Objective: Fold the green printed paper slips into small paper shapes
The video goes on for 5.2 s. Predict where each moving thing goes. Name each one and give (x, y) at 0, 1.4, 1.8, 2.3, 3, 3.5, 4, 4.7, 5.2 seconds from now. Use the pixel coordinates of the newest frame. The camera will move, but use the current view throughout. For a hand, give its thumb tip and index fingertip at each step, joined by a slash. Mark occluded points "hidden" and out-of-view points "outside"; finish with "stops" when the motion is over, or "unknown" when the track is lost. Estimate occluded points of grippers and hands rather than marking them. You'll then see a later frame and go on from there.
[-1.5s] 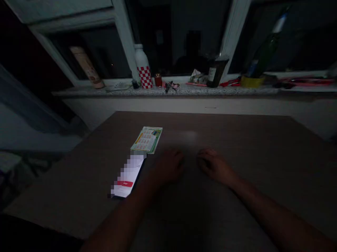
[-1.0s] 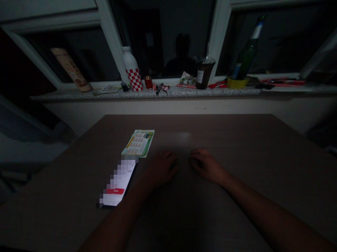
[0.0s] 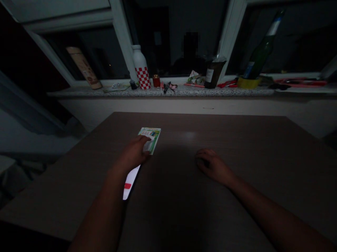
green printed paper slip: (149, 139) (149, 139) (154, 135) (190, 154) (190, 156) (190, 165) (190, 165) (190, 161) (192, 158)
left hand: (148, 151)/(151, 140) (144, 145)/(145, 145) (154, 141)/(154, 140) (187, 170)/(189, 170) (179, 167)/(183, 164) (180, 168)/(181, 160) (178, 167)/(181, 160) (181, 172)/(181, 160) (181, 172)/(182, 160)
right hand: (200, 162)/(195, 161) (200, 163)/(195, 161) (200, 163)/(194, 161) (202, 164)/(195, 161) (199, 166)/(193, 161) (199, 165)/(195, 165) (203, 158)/(200, 154) (200, 159)/(198, 153) (212, 151)/(206, 144)

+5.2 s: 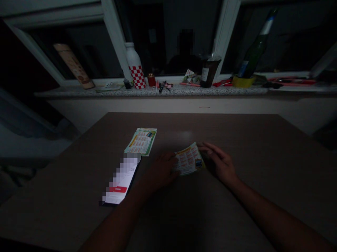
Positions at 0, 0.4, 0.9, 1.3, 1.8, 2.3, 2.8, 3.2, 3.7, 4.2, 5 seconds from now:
green printed paper slip: (189, 160) (190, 162) (189, 164) (188, 164) (185, 163) (190, 165) (189, 167) stops
left hand: (178, 173)/(179, 161) (180, 176)/(183, 162) (184, 177)/(187, 163) (183, 177)/(189, 162) (181, 173)/(189, 165) (183, 172)/(189, 166) (175, 165)/(180, 158) (178, 167)/(182, 161) stops
right hand: (208, 151)/(202, 144) (199, 159)/(199, 147) (196, 164)/(191, 153) (194, 168)/(189, 158) (193, 167)/(188, 158) (195, 167)/(190, 152) (194, 170)/(189, 162) (195, 170)/(189, 164) (197, 171)/(189, 166) stops

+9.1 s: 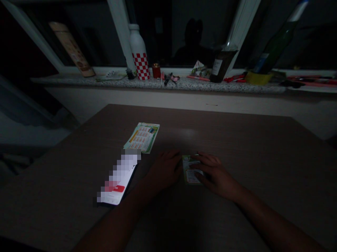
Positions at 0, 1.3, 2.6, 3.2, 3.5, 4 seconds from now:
left hand: (182, 167)/(184, 158) (182, 167)/(184, 158) (179, 157)/(177, 154) (180, 154)/(178, 153) stops

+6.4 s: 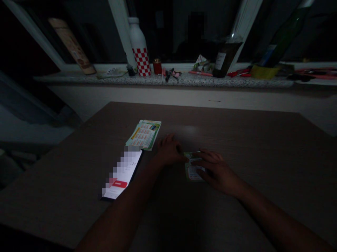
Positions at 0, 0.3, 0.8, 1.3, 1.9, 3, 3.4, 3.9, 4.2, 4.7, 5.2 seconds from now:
green printed paper slip: (194, 167) (195, 166) (199, 164) (204, 161) (204, 162) (204, 162) (204, 161) (204, 161) (203, 162) (203, 161) (200, 161)
left hand: (187, 162)/(180, 152) (187, 162)/(180, 152) (190, 161)/(183, 146) (198, 156)/(199, 157) (198, 157)/(199, 159) (198, 156)/(199, 159) (199, 157)/(199, 159) (199, 157)/(199, 159) (198, 156)/(199, 158) (197, 156)/(198, 158) (193, 154)/(194, 159)
right hand: (200, 171)/(191, 165) (200, 170)/(192, 161) (200, 162)/(202, 143) (209, 159)/(213, 142) (209, 158)/(211, 144) (208, 158)/(211, 145) (209, 158)/(210, 145) (209, 158)/(211, 145) (208, 159)/(210, 145) stops

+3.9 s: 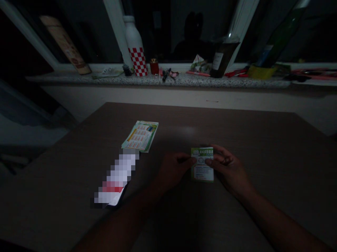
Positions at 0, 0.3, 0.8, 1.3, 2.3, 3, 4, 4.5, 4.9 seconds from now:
green printed paper slip: (202, 164) (201, 164) (201, 163) (198, 163) (189, 165) (190, 167) (192, 167) stops
left hand: (196, 160)/(197, 161) (196, 158)/(197, 160) (195, 158)/(196, 160) (191, 157)/(192, 161) (182, 159)/(181, 163) (183, 161)/(185, 162) (188, 168)/(190, 171) (188, 167)/(191, 170) (189, 169)/(193, 169)
right hand: (207, 160)/(209, 146) (206, 162)/(207, 147) (206, 161)/(207, 147) (205, 161)/(207, 149) (199, 166)/(198, 150) (199, 167)/(196, 153) (198, 158)/(194, 152) (197, 159)/(193, 149) (198, 170)/(195, 151)

